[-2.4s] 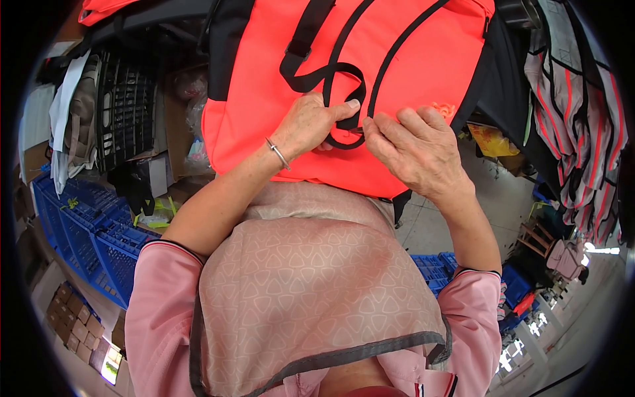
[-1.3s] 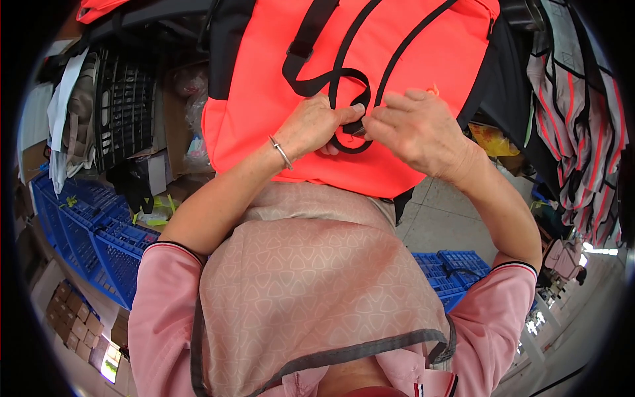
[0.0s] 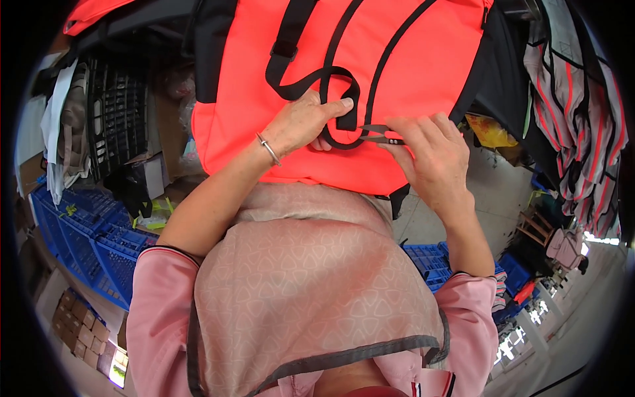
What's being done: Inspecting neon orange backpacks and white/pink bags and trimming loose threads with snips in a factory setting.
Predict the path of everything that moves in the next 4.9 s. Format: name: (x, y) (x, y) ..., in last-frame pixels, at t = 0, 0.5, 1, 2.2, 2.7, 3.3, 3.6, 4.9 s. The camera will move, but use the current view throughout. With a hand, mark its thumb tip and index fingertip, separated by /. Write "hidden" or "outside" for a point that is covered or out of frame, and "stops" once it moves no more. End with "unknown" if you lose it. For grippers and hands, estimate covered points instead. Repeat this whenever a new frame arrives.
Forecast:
neon orange HERO backpack with black straps: (335, 65) (334, 66) (334, 68) (343, 63) (356, 58) (379, 33) (373, 41) (369, 32)
black thread snips with orange cord: (385, 135) (361, 129) hidden (401, 138) (385, 214) (493, 56) outside outside
left hand: (351, 101)/(325, 119) (351, 100)/(330, 122) (354, 103)/(328, 120) (357, 139)/(345, 142) (353, 163)/(364, 138) (389, 24)/outside (412, 80)/(422, 44) unknown
right hand: (390, 149)/(392, 121) (384, 143)/(369, 123) (373, 139)/(369, 131) (373, 129)/(377, 130) (376, 222)/(368, 205) (477, 41)/(474, 35) outside outside

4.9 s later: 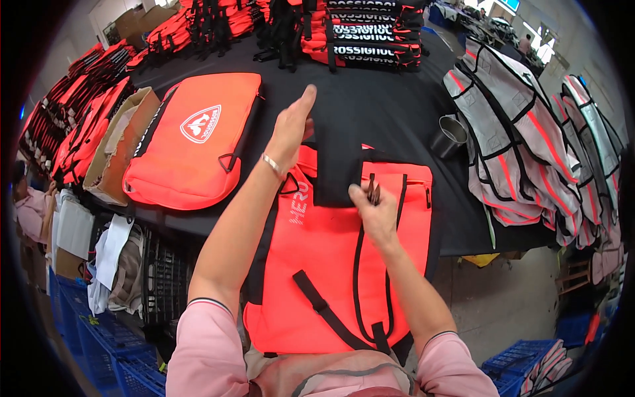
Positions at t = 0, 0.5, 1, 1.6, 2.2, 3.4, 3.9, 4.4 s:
black thread snips with orange cord: (373, 191) (407, 219) (394, 247) (378, 276) (394, 275) (366, 315) (346, 323) (363, 305)
left hand: (311, 103)/(312, 104) (372, 256)/(375, 235) (355, 281)/(358, 265) (351, 281)/(356, 270) (345, 297)/(351, 287) (332, 316)/(334, 308) (333, 311)/(335, 307) (335, 313)/(342, 298)
right hand: (354, 187)/(356, 195) (378, 217)/(381, 214) (382, 252)/(376, 239) (373, 278)/(377, 274) (382, 275)/(385, 272) (349, 317)/(364, 313) (334, 323)/(336, 315) (366, 310)/(373, 295)

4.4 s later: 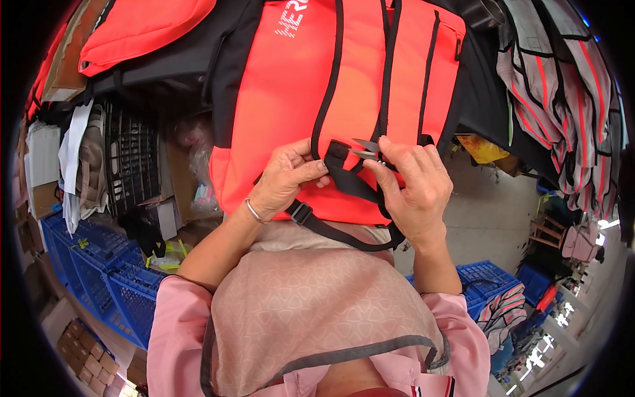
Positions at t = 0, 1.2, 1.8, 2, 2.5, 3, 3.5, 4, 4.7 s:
neon orange HERO backpack with black straps: (337, 99) (340, 103) (345, 92) (368, 87) (348, 92) (338, 97) (335, 89) stops
black thread snips with orange cord: (373, 152) (362, 220) (477, 148) (479, 102) (468, 55) stops
white and green toothbrush: (511, 121) (511, 121) (511, 121) (511, 121) (510, 120) (509, 118) (494, 14) (497, 25) (469, 24)
left hand: (329, 163)/(338, 145) (321, 157)/(331, 148) (264, 181)/(260, 165) (268, 63)/(265, 41) (378, 48)/(391, 4) (352, 116)/(361, 59) (357, 121)/(368, 67) (360, 118)/(369, 65) (402, 77)/(400, 24)
right hand: (371, 164)/(385, 143) (341, 237)/(331, 192) (463, 137)/(463, 132) (467, 105)/(474, 95) (486, 93)/(492, 100) (506, 140)/(509, 136) (504, 18)/(505, 21) (508, 29)/(508, 33) (489, 46)/(489, 42)

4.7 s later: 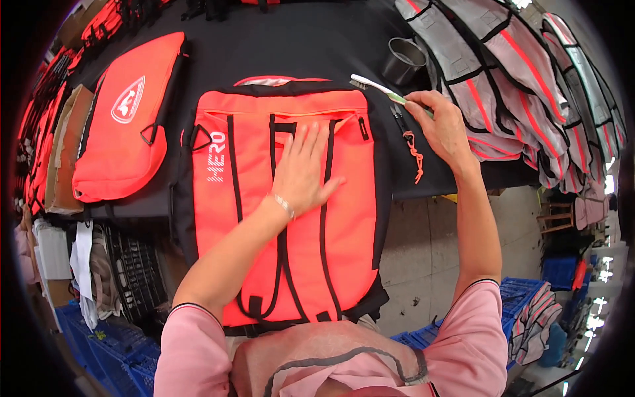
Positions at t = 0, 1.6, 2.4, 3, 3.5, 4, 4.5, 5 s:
white and green toothbrush: (385, 91) (341, 119) (291, 115) (275, 115) (253, 115) (378, 82) (438, 144) (422, 150)
left hand: (338, 173)/(321, 123) (298, 144)/(289, 98) unknown
right hand: (410, 105)/(411, 99) (366, 124)/(367, 119) (320, 113)/(320, 107) (310, 111)/(311, 104) (289, 112)/(288, 106) (413, 86)/(412, 79) (450, 161)/(451, 154) (417, 144)/(419, 132)

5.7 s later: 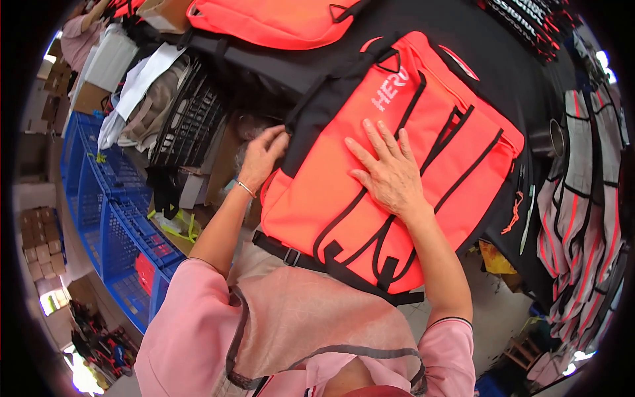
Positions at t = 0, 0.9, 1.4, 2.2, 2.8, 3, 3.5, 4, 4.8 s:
left hand: (283, 135)/(285, 128) (310, 200)/(303, 169) (309, 143)/(299, 107) (331, 100)/(322, 91) (326, 88)/(334, 96) (324, 95)/(334, 97) (337, 117)/(328, 102) (300, 157)/(302, 141) (294, 134)/(285, 109)
right hand: (354, 171)/(351, 140) (372, 164)/(372, 130) (368, 170)/(369, 136) stops

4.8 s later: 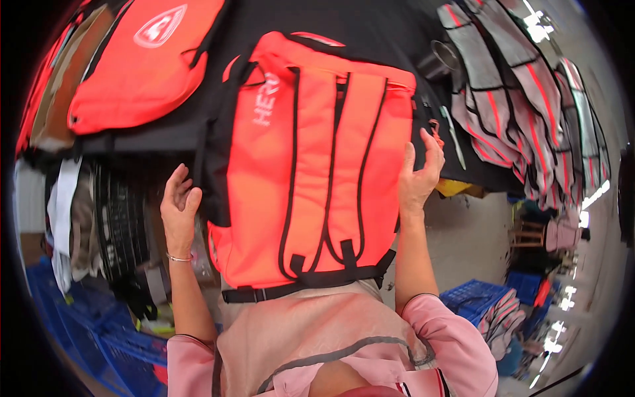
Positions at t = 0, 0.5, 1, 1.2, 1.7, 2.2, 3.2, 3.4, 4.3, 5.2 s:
neon orange HERO backpack with black straps: (313, 164) (361, 179) (523, 193) (499, 202) (432, 154) (307, 158) (140, 54) (143, 52) (153, 37) (152, 41)
left hand: (203, 187)/(185, 167) (234, 154)/(221, 135) (526, 92)/(499, 70) (517, 61)/(487, 42) outside/(311, 29) (214, 225)/(217, 198) (61, 106)/(66, 101) (77, 118)/(74, 113) (66, 98)/(78, 95) (71, 98)/(77, 94)
right hand: (392, 148)/(407, 133) (456, 177)/(453, 169) (571, 240)/(573, 231) (573, 240)/(573, 230) (540, 196)/(535, 184) (409, 159)/(416, 143) outside outside/(221, 8) outside outside

